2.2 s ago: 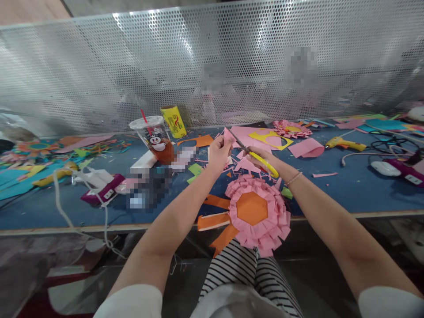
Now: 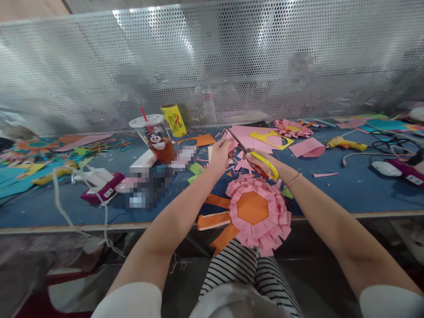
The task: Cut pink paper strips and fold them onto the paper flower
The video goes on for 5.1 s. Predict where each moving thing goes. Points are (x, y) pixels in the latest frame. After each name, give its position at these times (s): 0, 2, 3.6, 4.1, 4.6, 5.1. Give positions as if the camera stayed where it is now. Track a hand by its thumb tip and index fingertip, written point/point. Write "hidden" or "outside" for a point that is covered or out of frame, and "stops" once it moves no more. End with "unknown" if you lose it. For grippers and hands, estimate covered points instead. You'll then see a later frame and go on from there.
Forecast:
right hand: (245, 157)/(246, 160) (244, 154)/(245, 159) (244, 153)/(246, 161) (242, 152)/(242, 162) (244, 151)/(246, 162) (246, 146)/(246, 157)

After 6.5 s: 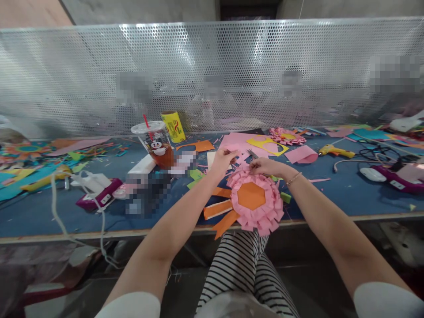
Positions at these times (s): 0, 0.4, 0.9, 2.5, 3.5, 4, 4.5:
small pink paper piece: (233, 150) (237, 153) (242, 155) stops
left hand: (240, 152)/(235, 153) (243, 153)/(237, 157) (241, 157)/(243, 156) (243, 158)/(243, 158) (243, 154)/(239, 152) stops
right hand: (250, 174)/(252, 175) (244, 171)/(248, 172) (249, 153)/(250, 159) unknown

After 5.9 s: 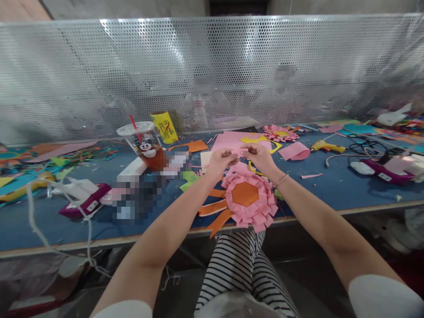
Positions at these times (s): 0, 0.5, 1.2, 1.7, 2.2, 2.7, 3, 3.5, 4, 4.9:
small pink paper piece: (239, 152) (239, 152) (240, 151) (239, 151) (239, 154) (238, 153) (240, 154) (239, 152) (237, 151) (226, 149)
left hand: (240, 156)/(235, 152) (238, 152)/(235, 154) (238, 152)/(234, 154) (238, 151)/(234, 154) (242, 154)/(240, 155) (238, 155)/(238, 156) (237, 155)/(236, 156) (233, 151)/(234, 153) (237, 150)/(235, 152) (228, 149)/(223, 150)
right hand: (242, 153)/(241, 149) (241, 154)/(241, 149) (246, 149)/(241, 148) (244, 152)/(240, 148) (243, 153)/(242, 154) (242, 154)/(241, 156) (244, 152)/(243, 155) (247, 150)/(243, 149) (242, 154)/(237, 153) (253, 165)/(260, 163)

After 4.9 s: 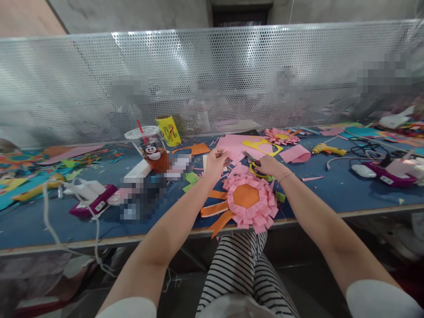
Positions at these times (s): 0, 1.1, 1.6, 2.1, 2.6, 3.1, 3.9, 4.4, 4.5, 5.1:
yellow-handled scissors: (257, 164) (257, 153) (255, 147) (251, 154) (248, 160) stops
small pink paper piece: (227, 152) (222, 147) stops
left hand: (230, 152)/(225, 153) (223, 146)/(225, 149) (228, 151)/(225, 150) (229, 150)/(223, 152) (226, 146)/(222, 152) (229, 151)/(227, 150) (226, 148)/(224, 147) stops
right hand: (254, 168)/(261, 165) (257, 156)/(261, 147) (253, 154)/(255, 142) (244, 158)/(245, 152) (240, 163)/(241, 162) (241, 161)/(242, 159) (240, 162)/(241, 161) (238, 164)/(240, 164) stops

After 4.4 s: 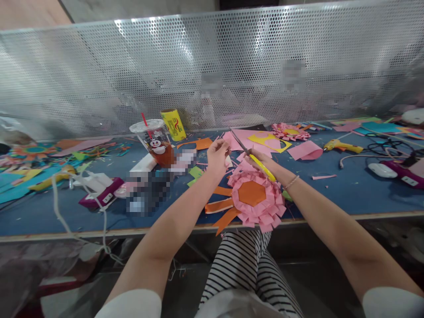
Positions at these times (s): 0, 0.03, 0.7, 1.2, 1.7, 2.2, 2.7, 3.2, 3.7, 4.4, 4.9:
yellow-handled scissors: (252, 155) (252, 155) (251, 156) (250, 156) (251, 155) (252, 156) (252, 156) (253, 155) (253, 156) (269, 160) (271, 157)
pink and orange paper flower with ribbon tails: (252, 193) (252, 193) (252, 193) (252, 193) (252, 193) (252, 193) (252, 193) (252, 193) (252, 193) (252, 193) (252, 203)
left hand: (231, 140)/(226, 144) (231, 140)/(226, 144) (232, 141)/(228, 144) (231, 140)/(227, 145) (232, 141)/(228, 145) (234, 142)/(230, 146) (234, 142)/(230, 146) (236, 144)/(232, 147) (238, 146)/(234, 149) (234, 147)/(229, 147) (236, 150)/(232, 143)
right hand: (244, 159)/(245, 160) (244, 159)/(245, 160) (243, 159)/(246, 161) (243, 157)/(248, 163) (244, 155)/(250, 161) (244, 157)/(246, 162) (245, 155)/(248, 162) (246, 156)/(248, 164) (246, 154)/(248, 164) (270, 155)/(274, 153) (259, 187)/(254, 182)

